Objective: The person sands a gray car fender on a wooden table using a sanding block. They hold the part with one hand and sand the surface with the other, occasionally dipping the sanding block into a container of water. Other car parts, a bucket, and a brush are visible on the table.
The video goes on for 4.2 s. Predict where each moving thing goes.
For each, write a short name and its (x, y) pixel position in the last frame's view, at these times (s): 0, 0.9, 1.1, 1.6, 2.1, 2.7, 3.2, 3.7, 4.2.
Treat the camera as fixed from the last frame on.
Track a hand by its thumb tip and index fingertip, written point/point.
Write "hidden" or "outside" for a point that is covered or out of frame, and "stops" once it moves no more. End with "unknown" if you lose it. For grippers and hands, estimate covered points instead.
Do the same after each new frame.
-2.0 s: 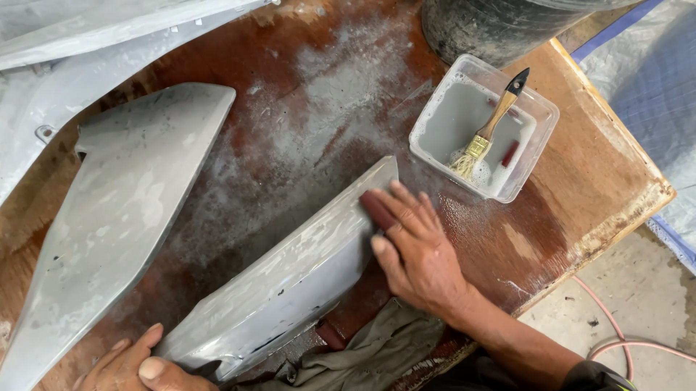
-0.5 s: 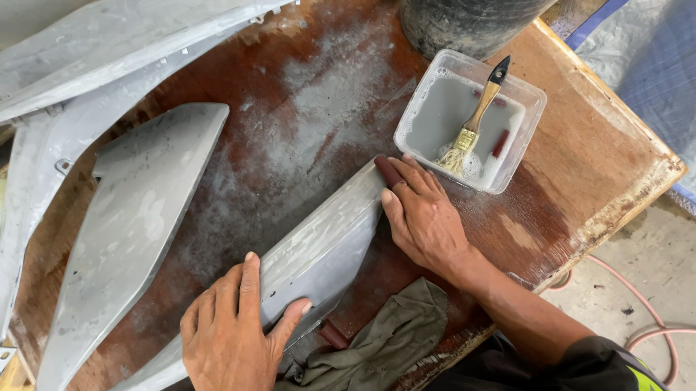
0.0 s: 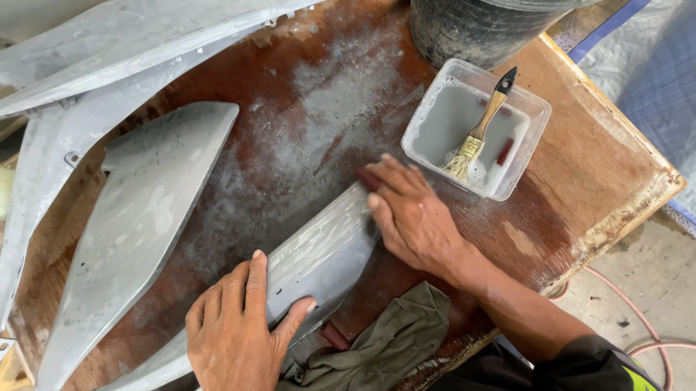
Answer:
dark red sanding block: (369, 179) (308, 224) (373, 188) (374, 219) (365, 241) (360, 270) (325, 285) (297, 297) (281, 310)
left hand: (313, 301)/(258, 261) (313, 300)/(257, 258) (312, 296)/(257, 258) (293, 283)/(255, 256) (277, 279)/(248, 257) (241, 300)/(210, 276) (155, 332)/(163, 321) (141, 359)/(112, 331) outside/(110, 361)
right hand: (371, 200)/(365, 177) (324, 245)/(300, 220) (375, 212)/(367, 181) (368, 253)/(369, 208) (359, 274)/(362, 222) (375, 286)/(351, 264) (341, 295)/(309, 285) (314, 302)/(287, 293) (301, 315)/(270, 309)

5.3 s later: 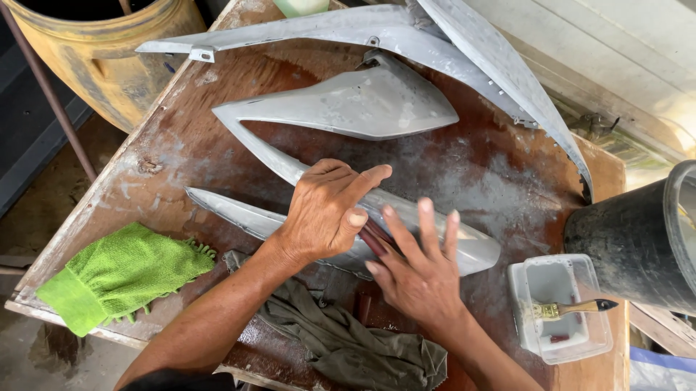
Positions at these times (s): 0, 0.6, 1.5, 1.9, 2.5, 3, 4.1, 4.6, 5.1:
dark red sanding block: (375, 238) (372, 230) (395, 240) (409, 253) (384, 251) (395, 258) (400, 245) (403, 261) (402, 266)
left hand: (368, 209)/(384, 170) (363, 213)/(380, 170) (368, 213)/(380, 170) (368, 212)/(380, 170) (368, 213)/(381, 172) (373, 213)/(385, 172) (374, 217)/(400, 174) stops
right hand: (368, 260)/(375, 235) (362, 253)/(368, 223) (385, 264)/(390, 229) (401, 275)/(404, 246) (378, 271)/(381, 247) (386, 277)/(391, 250) (388, 268)/(393, 239) (396, 282)/(394, 254) (397, 286)/(394, 259)

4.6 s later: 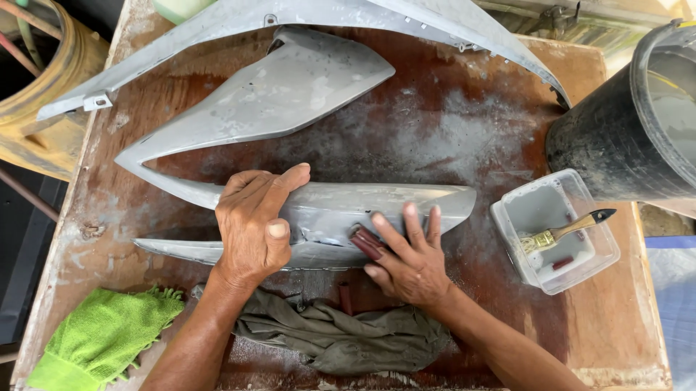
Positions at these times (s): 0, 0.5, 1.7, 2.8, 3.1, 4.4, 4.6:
dark red sanding block: (369, 243) (371, 248) (392, 241) (364, 233) (348, 233) (385, 236) (382, 237)
left hand: (272, 229)/(309, 166) (273, 229)/(308, 165) (278, 229)/(311, 167) (275, 231)/(309, 169) (270, 231)/(307, 168) (289, 216)/(318, 162) (292, 209)/(319, 160)
right hand: (366, 267)/(357, 239) (371, 269)/(360, 243) (393, 267)/(385, 238) (362, 265)/(359, 229) (349, 260)/(342, 226) (380, 259)/(376, 226) (383, 260)/(375, 229)

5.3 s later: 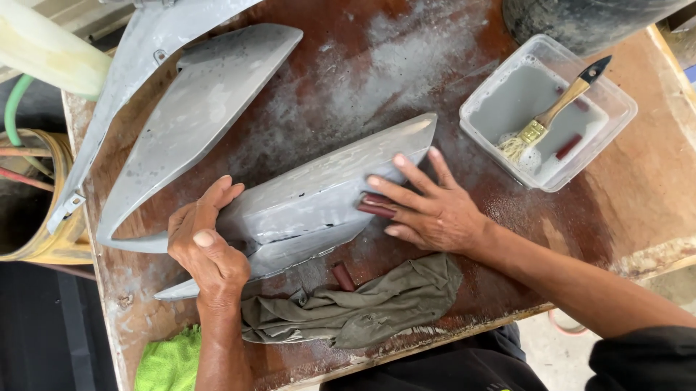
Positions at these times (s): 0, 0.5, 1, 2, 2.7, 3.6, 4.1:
dark red sanding block: (377, 205) (366, 199) (360, 206) (318, 209) (358, 211) (405, 159) (421, 151)
left hand: (195, 240)/(230, 174) (195, 236)/(227, 175) (197, 242)/(230, 182) (198, 226)/(222, 182) (180, 230)/(205, 187) (261, 226)/(251, 187) (288, 203)/(278, 182)
right hand: (387, 229)/(369, 200) (372, 225)/(356, 196) (365, 226)/(348, 199) (326, 233)/(308, 201) (363, 234)/(347, 201) (399, 175)/(404, 175) (427, 164)/(410, 154)

